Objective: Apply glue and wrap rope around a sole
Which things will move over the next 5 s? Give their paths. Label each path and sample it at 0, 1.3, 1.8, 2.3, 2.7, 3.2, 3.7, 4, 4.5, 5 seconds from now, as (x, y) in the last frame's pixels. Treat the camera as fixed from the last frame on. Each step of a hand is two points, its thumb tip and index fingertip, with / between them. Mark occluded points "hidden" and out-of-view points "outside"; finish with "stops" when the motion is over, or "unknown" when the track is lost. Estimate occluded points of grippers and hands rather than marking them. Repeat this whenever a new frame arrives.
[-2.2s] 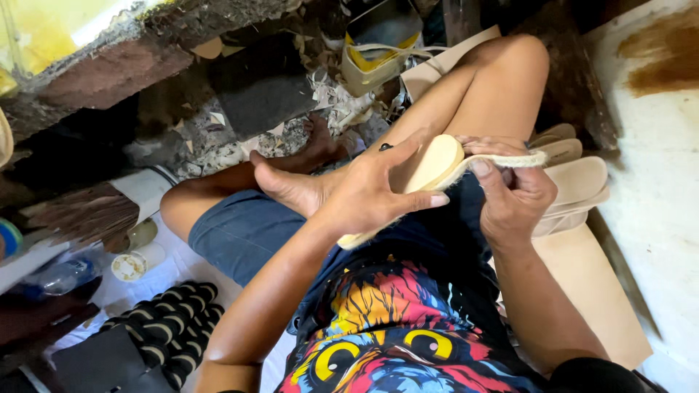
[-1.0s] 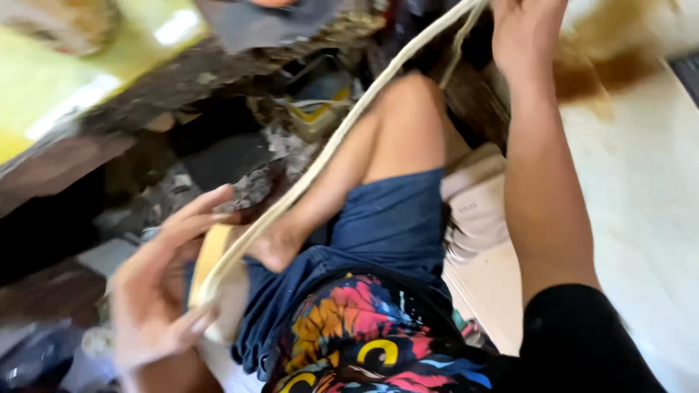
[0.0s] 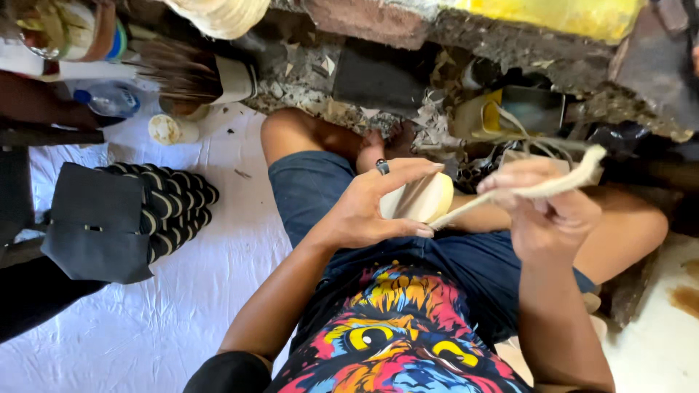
cream and yellow sandal sole: (421, 201) (412, 224) (391, 178) (390, 168) (388, 174) (378, 155) (386, 156) stops
braided cream rope: (513, 193) (467, 169) (443, 178) (450, 173) (437, 175) (378, 186) (409, 179) (409, 175) (409, 174) (400, 178)
left hand: (431, 234)/(435, 171) (414, 256)/(422, 194) (399, 216)/(391, 174) (391, 204)/(395, 182) (386, 211)/(391, 191) (350, 211)/(344, 194) (356, 214)/(351, 199) (355, 214)/(351, 199) (355, 217)/(350, 202) (360, 217)/(345, 182)
right hand: (494, 194)/(503, 185) (438, 185)/(444, 181) (412, 185)/(416, 176) (417, 186)/(423, 179) (408, 194)/(413, 187) (365, 207)/(368, 198) (391, 195)/(399, 188) (391, 193)/(399, 187) (388, 191)/(395, 186) (378, 195)/(389, 188)

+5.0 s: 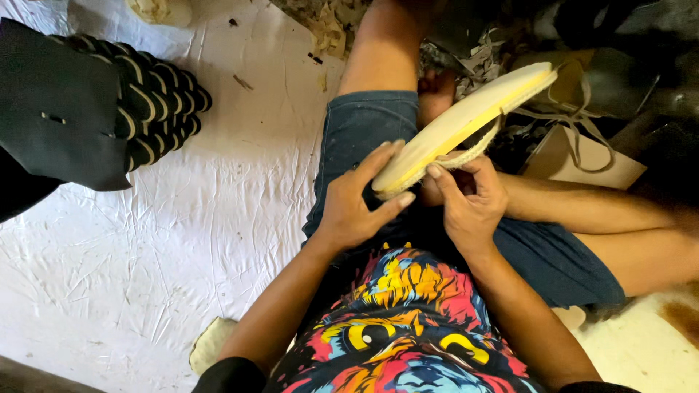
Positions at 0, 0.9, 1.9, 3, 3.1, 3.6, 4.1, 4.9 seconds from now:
cream and yellow sandal sole: (464, 126) (477, 127) (477, 124) (430, 128) (432, 129) (433, 126) (447, 121) (423, 120)
braided cream rope: (472, 153) (507, 147) (491, 143) (472, 156) (477, 145) (475, 134) (474, 132) (485, 124)
orange-handled scissors: outside outside outside outside outside outside outside (560, 192)
left hand: (411, 192)/(402, 143) (419, 180)/(435, 145) (424, 175)/(439, 126) (419, 148)/(426, 127) (420, 153)/(426, 129) (430, 135)/(443, 117) (447, 135)/(443, 125) (441, 133)/(437, 118)
right hand: (433, 165)/(448, 160) (469, 152)/(485, 149) (434, 164)/(471, 147) (473, 160)/(488, 146) (476, 144)/(489, 133) (474, 133)/(484, 126) (478, 133)/(489, 130) outside

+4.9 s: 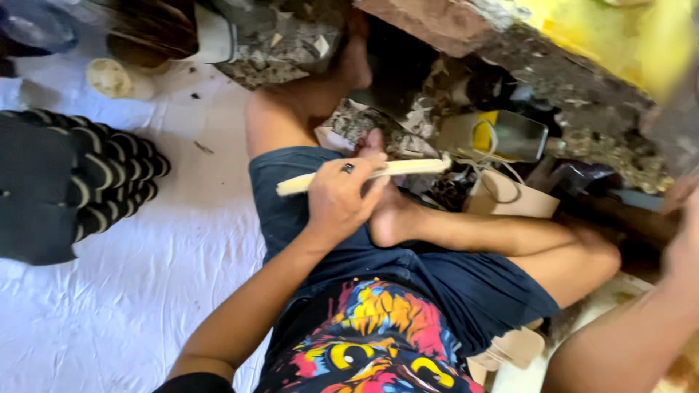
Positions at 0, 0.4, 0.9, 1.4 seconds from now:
orange-handled scissors: (482, 221) (420, 245) (412, 239) (413, 235)
right hand: (675, 204)/(643, 234) (406, 250)/(403, 260) (401, 240)/(399, 252) (401, 234)/(399, 240)

